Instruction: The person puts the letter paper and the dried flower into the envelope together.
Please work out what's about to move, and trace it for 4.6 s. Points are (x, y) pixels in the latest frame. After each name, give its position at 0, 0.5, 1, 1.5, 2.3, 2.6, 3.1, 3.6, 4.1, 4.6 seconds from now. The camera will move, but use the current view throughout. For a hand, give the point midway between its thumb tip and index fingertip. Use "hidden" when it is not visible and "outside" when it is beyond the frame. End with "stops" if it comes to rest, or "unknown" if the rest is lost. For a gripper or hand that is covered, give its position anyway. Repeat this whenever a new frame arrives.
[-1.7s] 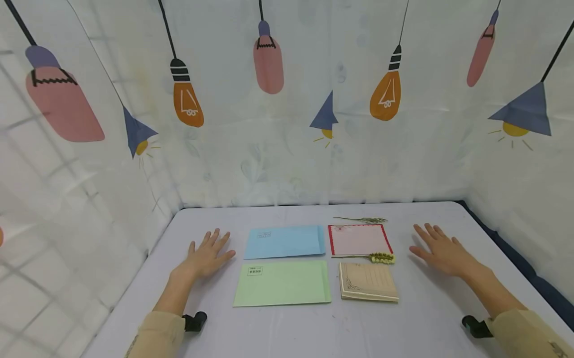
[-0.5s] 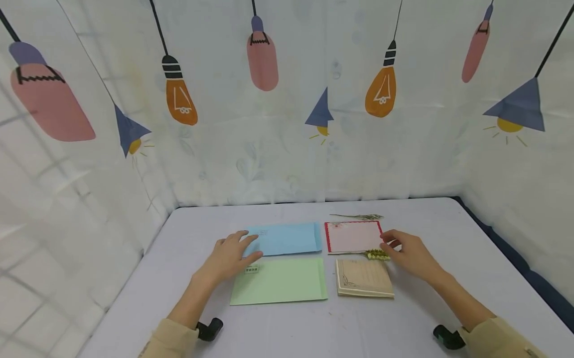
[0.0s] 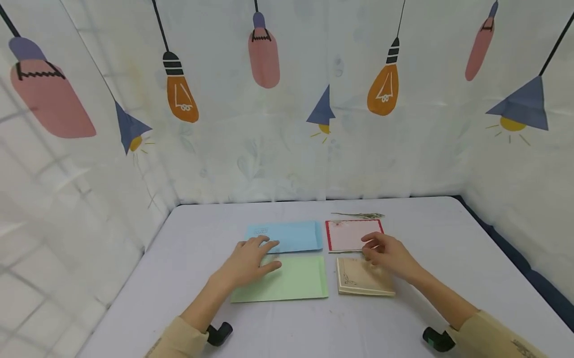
left hand: (270, 256) (293, 275) (298, 283) (297, 285) (299, 283) (299, 283) (295, 283) stops
right hand: (356, 251) (333, 265) (318, 270) (314, 274) (312, 275) (309, 278) (307, 279) (309, 279) (319, 270) (342, 272)

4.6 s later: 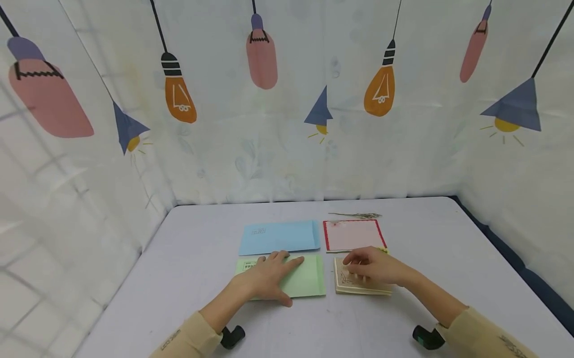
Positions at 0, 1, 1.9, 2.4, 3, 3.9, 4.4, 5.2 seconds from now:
beige letter paper: (363, 275) (363, 275) (362, 277) (362, 276) (361, 274) (348, 270) (342, 275) (328, 276)
right hand: (339, 271) (370, 267) (373, 273) (373, 271) (374, 260) (364, 260) (354, 263) (338, 264)

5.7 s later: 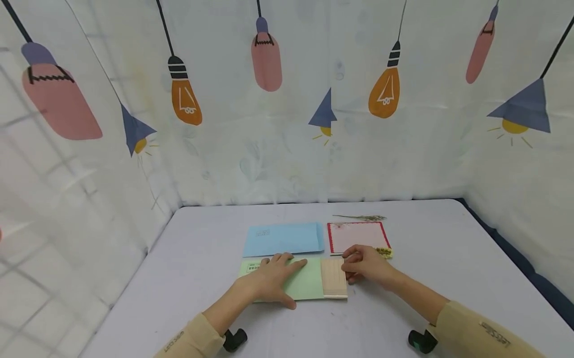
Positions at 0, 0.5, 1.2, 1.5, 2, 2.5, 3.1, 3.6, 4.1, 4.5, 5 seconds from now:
right hand: (334, 266) (329, 266) (321, 271) (318, 273) (315, 279) (331, 279) (361, 264) (375, 251) (380, 249) (378, 249) (378, 254)

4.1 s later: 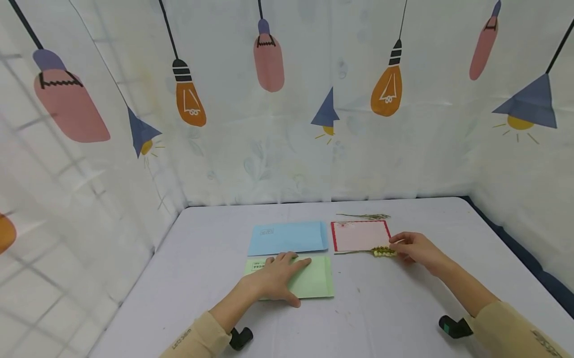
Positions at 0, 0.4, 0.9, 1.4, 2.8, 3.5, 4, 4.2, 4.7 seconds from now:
yellow dried flower: (378, 252) (378, 252) (378, 252) (378, 254) (368, 259) (362, 261) (353, 263) (348, 267) (337, 272)
right hand: (384, 247) (382, 248) (382, 252) (382, 252) (375, 258) (368, 260) (359, 264) (355, 267) (344, 273)

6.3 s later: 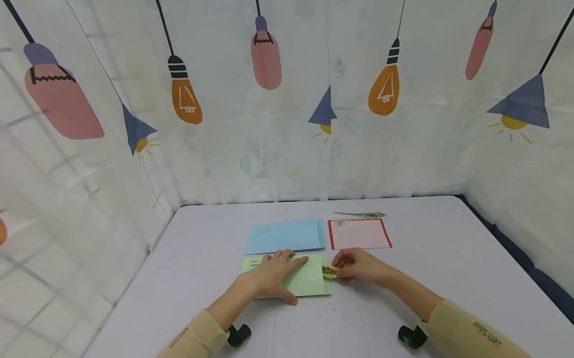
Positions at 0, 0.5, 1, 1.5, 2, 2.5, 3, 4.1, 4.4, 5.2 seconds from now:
right hand: (327, 274) (323, 275) (321, 275) (318, 274) (316, 272) (317, 271) (323, 265) (317, 234) (312, 236) (309, 237)

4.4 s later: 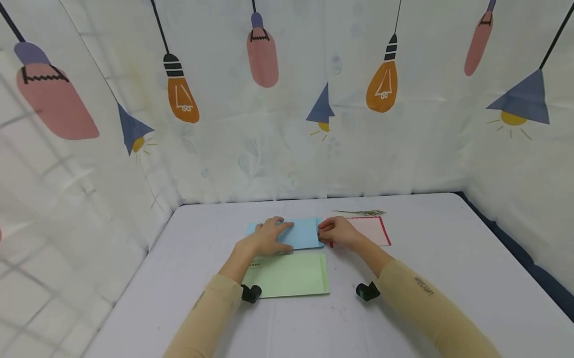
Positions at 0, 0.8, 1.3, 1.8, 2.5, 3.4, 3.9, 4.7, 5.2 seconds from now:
right hand: (311, 235) (308, 235) (308, 235) (315, 233) (340, 231) (370, 221) (373, 223) stops

